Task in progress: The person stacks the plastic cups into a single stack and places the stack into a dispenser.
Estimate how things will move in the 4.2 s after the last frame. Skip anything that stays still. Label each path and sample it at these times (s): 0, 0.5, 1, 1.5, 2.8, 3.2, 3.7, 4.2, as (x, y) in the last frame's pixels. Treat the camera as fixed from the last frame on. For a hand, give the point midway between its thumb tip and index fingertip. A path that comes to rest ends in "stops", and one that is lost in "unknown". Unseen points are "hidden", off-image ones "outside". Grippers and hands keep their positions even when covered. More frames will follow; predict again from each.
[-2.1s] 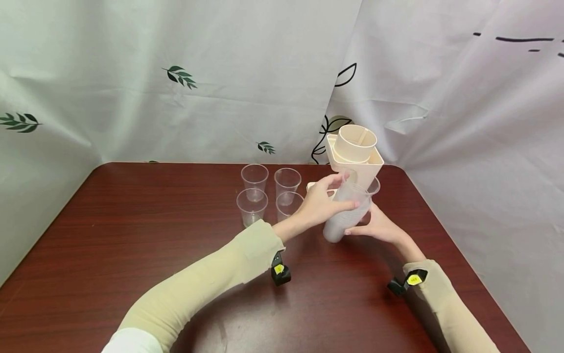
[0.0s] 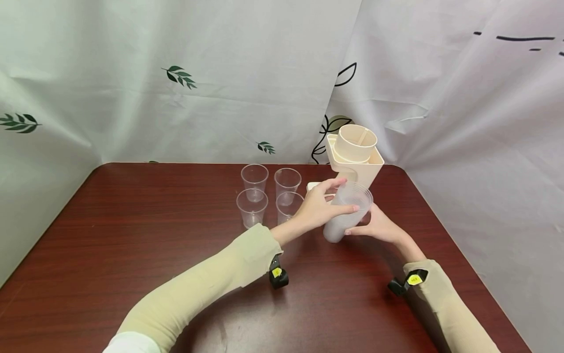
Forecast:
left hand: (350, 193) (343, 190) (323, 187) (295, 182) (242, 195) (246, 202) stops

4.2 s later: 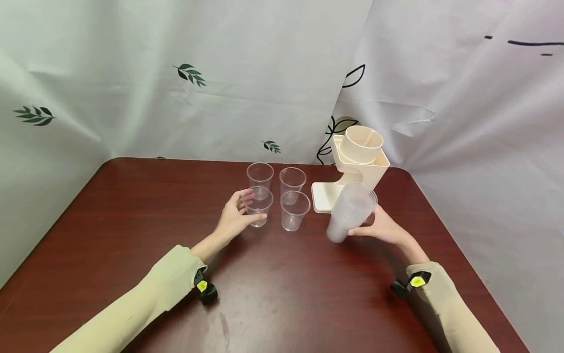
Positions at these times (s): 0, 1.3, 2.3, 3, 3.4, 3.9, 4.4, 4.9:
clear plastic cup: (258, 207) (257, 201) (272, 188) (287, 180) (299, 175) (314, 173) (329, 170) (346, 172)
left hand: (253, 203) (253, 194) (271, 180) (288, 170) (301, 165) (315, 163) (331, 158) (344, 158)

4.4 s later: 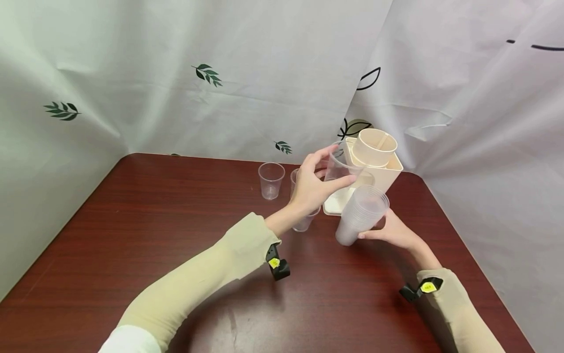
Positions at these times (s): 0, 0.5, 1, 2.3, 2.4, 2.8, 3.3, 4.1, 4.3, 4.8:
clear plastic cup: (345, 171) (360, 173) (369, 174) (377, 187) (377, 188) (374, 193) (371, 199) (368, 203) (367, 204) (365, 207)
left hand: (344, 160) (357, 161) (363, 164) (375, 175) (375, 175) (372, 180) (371, 186) (369, 192) (368, 194) (366, 196)

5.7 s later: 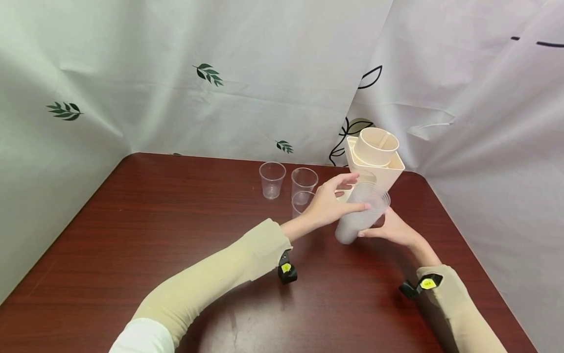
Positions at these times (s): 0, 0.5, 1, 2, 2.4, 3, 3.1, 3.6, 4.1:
left hand: (362, 190) (337, 179) (300, 172) (262, 171) (262, 173) (267, 175) (268, 175) (273, 176) (272, 178)

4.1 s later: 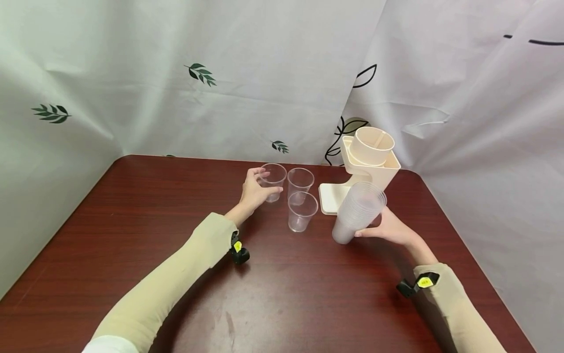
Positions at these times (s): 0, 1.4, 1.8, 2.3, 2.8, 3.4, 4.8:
clear plastic cup: (272, 182) (274, 182) (275, 180) (284, 178) (298, 175) (315, 171) (349, 162)
left hand: (268, 179) (270, 175) (273, 173) (283, 170) (297, 166) (315, 162) (350, 153)

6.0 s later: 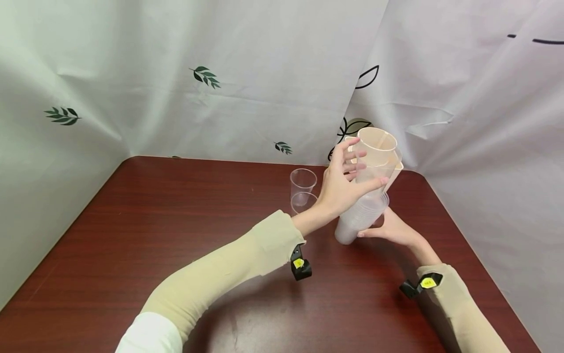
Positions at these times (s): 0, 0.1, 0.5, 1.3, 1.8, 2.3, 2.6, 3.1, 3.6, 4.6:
clear plastic cup: (374, 172) (373, 174) (374, 182) (373, 194) (371, 200) (367, 204) stops
left hand: (371, 158) (372, 159) (373, 165) (372, 183) (371, 189) (368, 193) (368, 192) (366, 192) (360, 194) (301, 198)

